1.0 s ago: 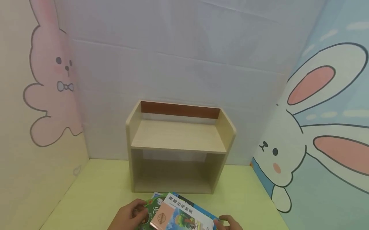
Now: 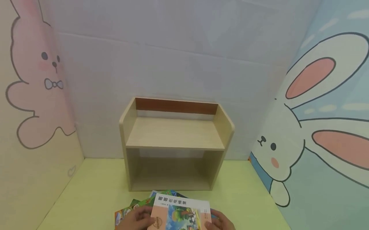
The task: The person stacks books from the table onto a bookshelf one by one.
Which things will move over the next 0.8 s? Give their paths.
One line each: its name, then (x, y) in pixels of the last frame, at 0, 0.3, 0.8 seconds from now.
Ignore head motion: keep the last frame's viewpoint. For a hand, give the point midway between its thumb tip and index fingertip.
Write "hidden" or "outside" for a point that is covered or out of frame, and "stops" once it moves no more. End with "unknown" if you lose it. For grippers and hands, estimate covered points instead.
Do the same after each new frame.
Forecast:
right hand: (206, 215) (207, 204) unknown

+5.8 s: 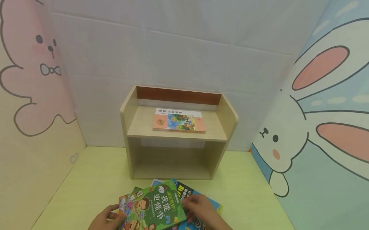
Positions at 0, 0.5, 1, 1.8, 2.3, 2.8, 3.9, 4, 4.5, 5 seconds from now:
green book with cartoon children: (152, 208) (157, 209) (163, 205) (172, 191) (173, 169) (175, 154) (173, 161) stops
left hand: (122, 212) (127, 208) (131, 202) (141, 185) (146, 166) (151, 151) (152, 163) (153, 163) (156, 162) (158, 165)
right hand: (180, 203) (183, 208) (190, 206) (198, 193) (198, 171) (197, 155) (192, 165) stops

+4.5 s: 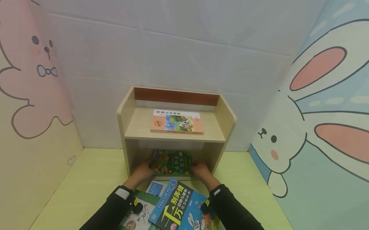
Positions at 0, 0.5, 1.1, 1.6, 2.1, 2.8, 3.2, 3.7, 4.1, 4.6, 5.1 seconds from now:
blue book with rabbit cover: (183, 210) (183, 210) (183, 210) (185, 212) (187, 214) (185, 218) (181, 219) (178, 213) (178, 192) (176, 164) (175, 154)
left hand: (155, 163) (156, 166) (151, 194) (154, 203) (156, 206) (156, 212) (152, 210) (149, 203) (147, 186) (148, 160) (149, 148)
right hand: (191, 167) (193, 168) (221, 196) (219, 220) (212, 225) (211, 218) (209, 214) (208, 201) (207, 182) (202, 159) (199, 148)

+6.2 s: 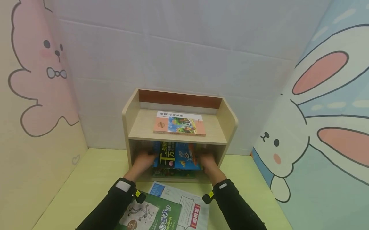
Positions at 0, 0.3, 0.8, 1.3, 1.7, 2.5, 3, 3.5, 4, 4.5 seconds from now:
blue book with rabbit cover: (176, 155) (175, 158) (174, 160) (172, 162) (170, 163) (171, 174) stops
green Diary of a Wimpy Kid book: (150, 216) (150, 216) (150, 216) (150, 216) (150, 216) (148, 217) (152, 219) (156, 221) (164, 217) (170, 212)
left hand: (153, 152) (154, 162) (154, 163) (154, 164) (151, 174) (127, 208) (130, 212) (132, 215) (138, 210) (143, 206)

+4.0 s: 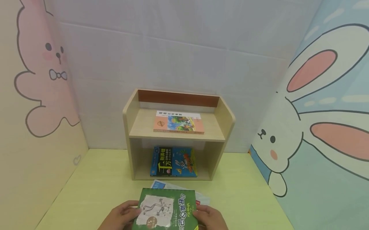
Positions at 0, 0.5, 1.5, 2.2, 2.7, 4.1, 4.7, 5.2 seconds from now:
green Diary of a Wimpy Kid book: (166, 212) (172, 207) (176, 168) (177, 150) (176, 154) (175, 157) stops
white book with red label: (184, 189) (184, 189) (184, 189) (184, 189) (184, 189) (184, 189) (184, 189) (186, 206)
left hand: (140, 206) (145, 203) (153, 165) (155, 144) (155, 151) (158, 164) (157, 191) (162, 194)
right hand: (192, 211) (197, 204) (199, 166) (196, 147) unknown

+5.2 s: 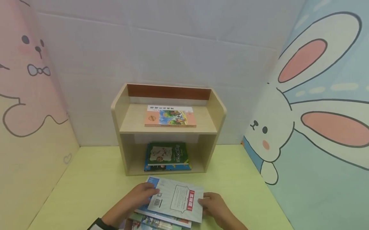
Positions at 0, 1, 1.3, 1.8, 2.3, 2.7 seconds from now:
white book with red label: (175, 200) (173, 194) (173, 185) (171, 167) (171, 151) (172, 143)
left hand: (156, 189) (148, 187) (147, 178) (143, 161) (141, 146) (142, 139)
right hand: (199, 199) (195, 190) (196, 181) (196, 161) (198, 145) (197, 139)

